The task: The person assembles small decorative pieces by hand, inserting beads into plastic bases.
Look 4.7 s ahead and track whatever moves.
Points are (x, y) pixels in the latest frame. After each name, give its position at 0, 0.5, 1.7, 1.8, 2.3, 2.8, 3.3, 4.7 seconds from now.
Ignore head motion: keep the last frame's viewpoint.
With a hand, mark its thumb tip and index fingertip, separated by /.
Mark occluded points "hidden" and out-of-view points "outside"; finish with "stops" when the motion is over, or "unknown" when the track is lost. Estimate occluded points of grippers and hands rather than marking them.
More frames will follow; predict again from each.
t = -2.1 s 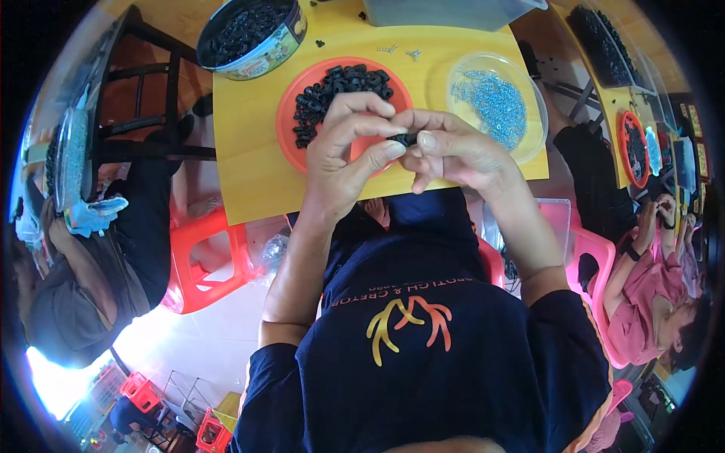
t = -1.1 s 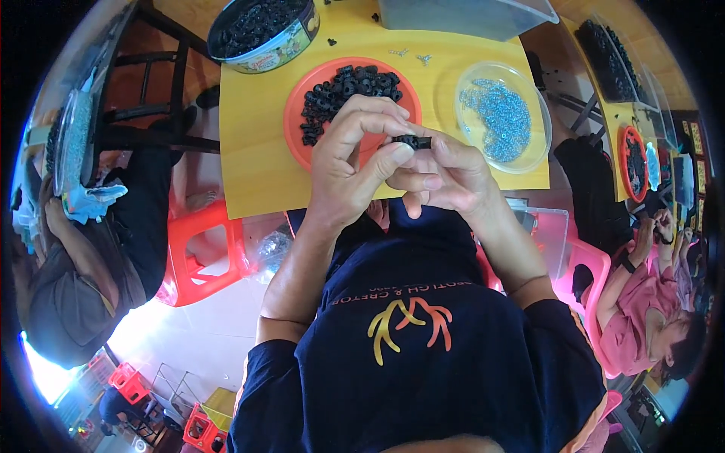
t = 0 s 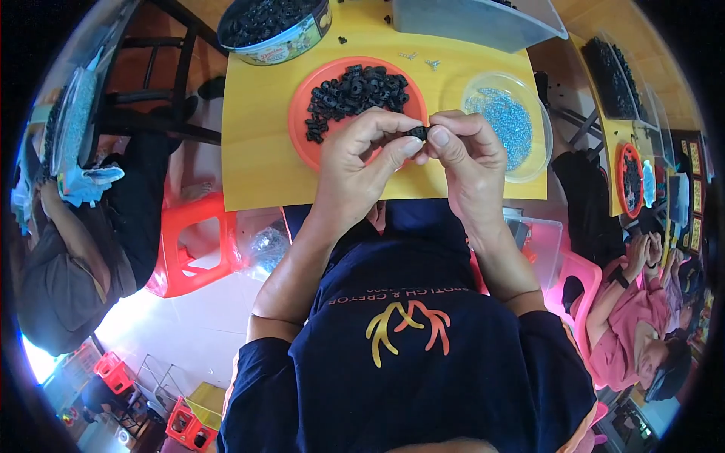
right hand: (437, 137)/(436, 124) (426, 137)/(427, 129) (425, 136)/(419, 124) (428, 135)/(419, 124) (431, 133)/(420, 120) (427, 142)/(428, 129) (432, 140)/(433, 127) (425, 145)/(424, 134)

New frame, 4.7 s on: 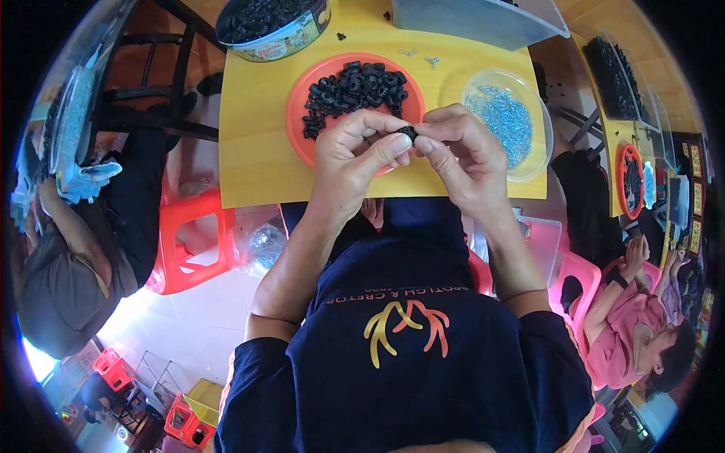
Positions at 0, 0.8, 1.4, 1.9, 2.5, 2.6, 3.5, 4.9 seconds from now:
black plastic piece assembly: (408, 134) (416, 134) (412, 140) (406, 139) (404, 134) (405, 134) (405, 132) (420, 152)
left hand: (400, 138)/(401, 127) (411, 140)/(412, 129) (410, 145)/(411, 138) (401, 145)/(402, 138) (402, 142)/(404, 133) (401, 142)/(402, 131) (397, 137)/(398, 126) (420, 163)/(419, 143)
right hand: (424, 143)/(422, 131) (430, 140)/(428, 128) (428, 144)/(434, 139) (416, 148)/(422, 142) (413, 141)/(420, 135) (415, 140)/(421, 132) (418, 133)/(414, 130) (438, 137)/(401, 142)

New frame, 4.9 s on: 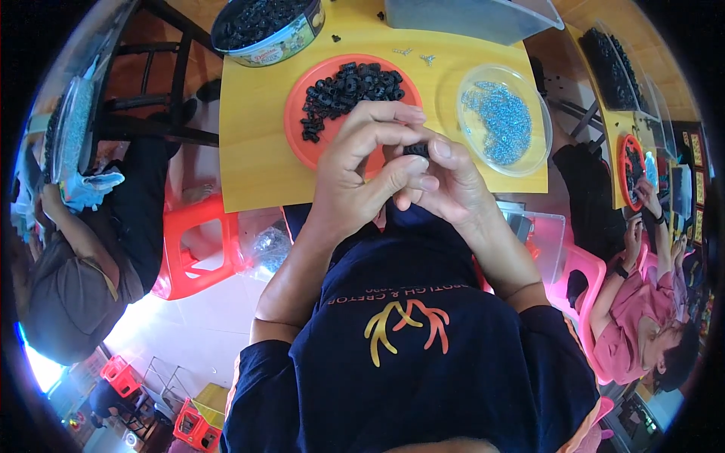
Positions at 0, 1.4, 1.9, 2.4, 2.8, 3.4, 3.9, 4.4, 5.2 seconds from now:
black plastic base: hidden hidden hidden hidden (386, 125) (379, 125) (373, 124) (378, 121) (409, 122)
left hand: (417, 161)/(414, 141) (368, 119)/(371, 112) (259, 19)/(261, 9) (383, 122)/(383, 111) (375, 135)/(375, 123) (378, 123)/(382, 119) (367, 125)/(374, 123) (380, 127)/(382, 116) (413, 121)/(419, 111)
right hand: (433, 135)/(397, 141) (428, 123)/(436, 130) (520, 108)/(515, 112) (509, 122)/(509, 125) (516, 122)/(514, 126) (518, 136)/(520, 127) (472, 132)/(478, 128) (489, 123)/(496, 121) (501, 108)/(494, 101)

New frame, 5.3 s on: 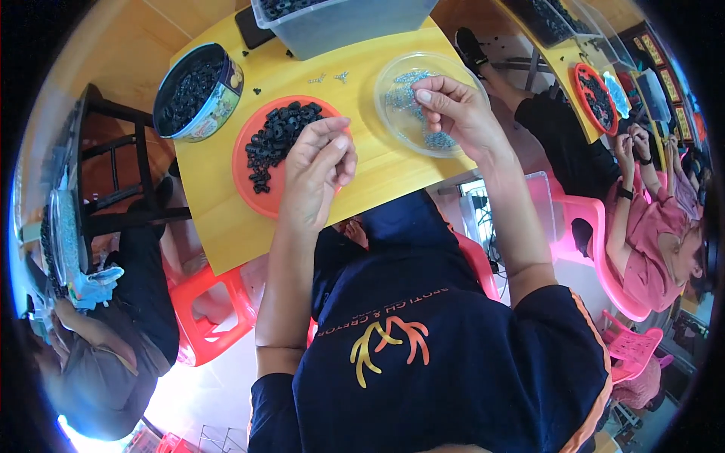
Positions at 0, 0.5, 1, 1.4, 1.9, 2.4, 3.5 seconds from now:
black plastic base: (341, 141) (383, 114) (396, 127) hidden hidden hidden hidden
left hand: (340, 134)/(346, 124) (415, 108)/(409, 101) (407, 94)/(412, 116) (415, 101)/(416, 116) (404, 110)/(403, 100) (403, 110)/(412, 97) (408, 114)/(405, 104)
right hand: (422, 95)/(414, 89) (438, 90)/(427, 86) (432, 90)/(426, 83) (437, 90)/(427, 78) (426, 95)/(417, 89) (424, 90)/(424, 110) (424, 88)/(414, 99)

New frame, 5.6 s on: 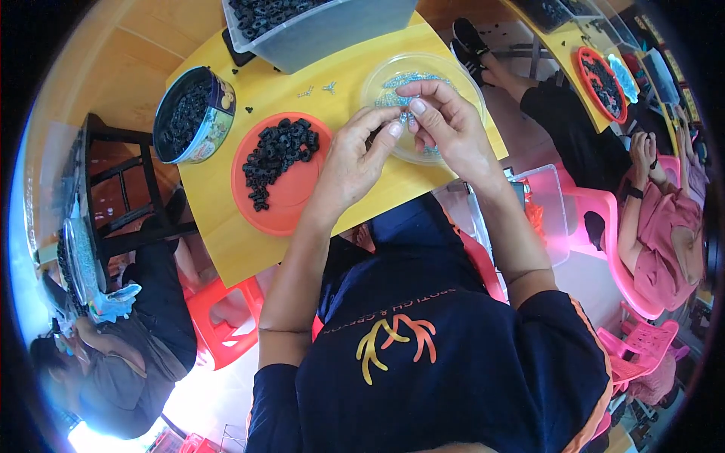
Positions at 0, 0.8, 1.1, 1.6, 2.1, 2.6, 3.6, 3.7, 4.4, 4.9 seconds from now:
left hand: (396, 126)/(399, 115) (393, 131)/(384, 125) (398, 129)/(399, 130) (406, 133)/(392, 119) (402, 125)/(400, 122) (387, 114)/(395, 120) (383, 112)/(398, 128) (382, 113)/(398, 130) (395, 133)/(392, 123) (401, 127)/(398, 114)
right hand: (415, 103)/(400, 95) (409, 106)/(394, 101) (410, 104)/(397, 93) (413, 103)/(405, 87) (417, 105)/(409, 90) (410, 112)/(408, 87) (406, 111)/(410, 100) (409, 108)/(413, 99) (434, 110)/(430, 100) (417, 121)/(412, 110)

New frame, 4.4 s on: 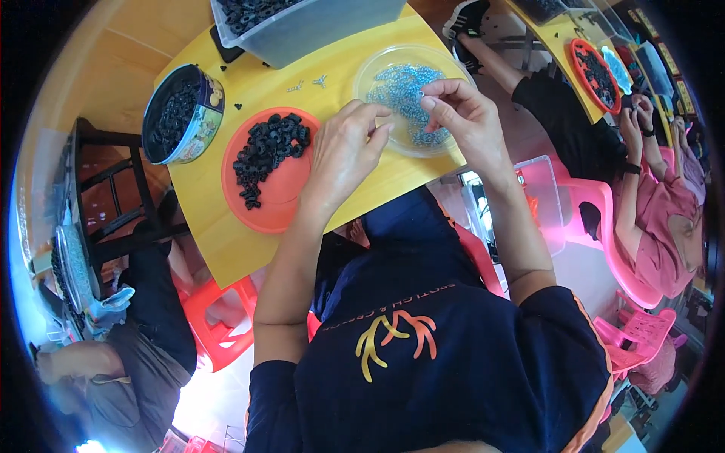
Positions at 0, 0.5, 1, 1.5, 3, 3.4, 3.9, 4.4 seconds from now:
black plastic base: hidden (363, 130) (353, 127) (331, 127) (297, 168) (290, 173) (313, 212) (297, 241)
small silver metal spring: hidden (400, 110) (397, 108) hidden (313, 165) (301, 174) hidden hidden
left hand: (388, 126)/(384, 116) (394, 119)/(391, 105) (389, 114)/(377, 103) (344, 127)/(349, 105) (298, 174)/(291, 157) (298, 179)/(285, 171) (316, 217)/(310, 206) (306, 249)/(299, 235)
right hand: (428, 101)/(424, 92) (410, 112)/(405, 101) (402, 115)/(403, 99) (431, 89)/(426, 78) (325, 163)/(319, 151) (312, 171)/(307, 159) (319, 214)/(320, 196) (326, 166)/(322, 157)

